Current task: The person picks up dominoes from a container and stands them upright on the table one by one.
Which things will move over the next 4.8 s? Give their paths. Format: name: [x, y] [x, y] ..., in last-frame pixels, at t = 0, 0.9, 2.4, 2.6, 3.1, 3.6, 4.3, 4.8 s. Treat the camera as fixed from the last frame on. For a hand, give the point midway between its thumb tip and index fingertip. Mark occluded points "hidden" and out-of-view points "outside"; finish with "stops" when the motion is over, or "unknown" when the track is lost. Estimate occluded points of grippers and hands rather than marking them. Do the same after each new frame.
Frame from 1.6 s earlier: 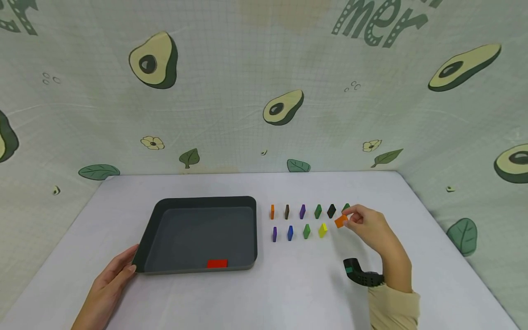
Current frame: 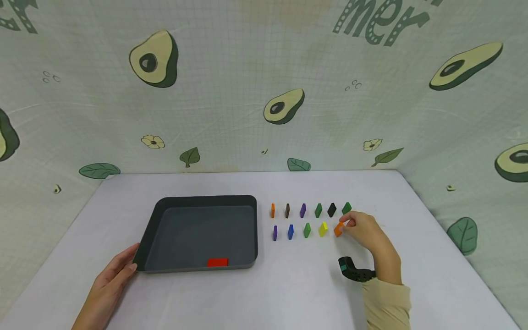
right hand: [346, 229] [344, 228] [323, 217] [313, 219] [290, 228] [267, 239] [241, 255] [227, 261]

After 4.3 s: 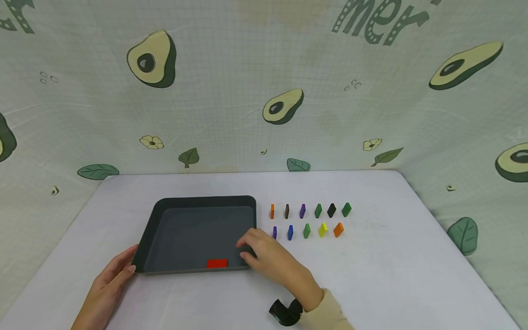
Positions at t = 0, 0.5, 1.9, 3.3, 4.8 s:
right hand: [240, 256] [226, 262] [221, 269] [221, 267] [225, 273]

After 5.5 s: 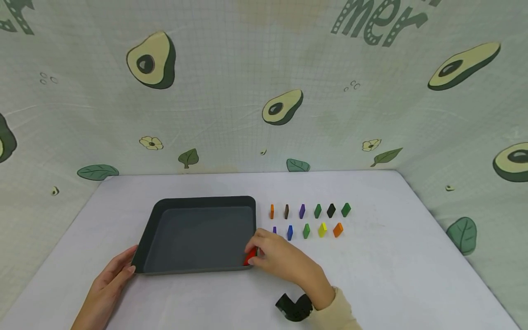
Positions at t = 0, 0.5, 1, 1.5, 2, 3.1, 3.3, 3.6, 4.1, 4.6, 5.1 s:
red domino: [250, 257] [260, 249] [275, 235] [299, 217] [323, 210] [353, 218] [356, 221] [355, 223] [353, 224] stops
right hand: [248, 263] [261, 253] [278, 241] [303, 221] [328, 214] [363, 218] [367, 220] [367, 223] [365, 226] [363, 230] [362, 231]

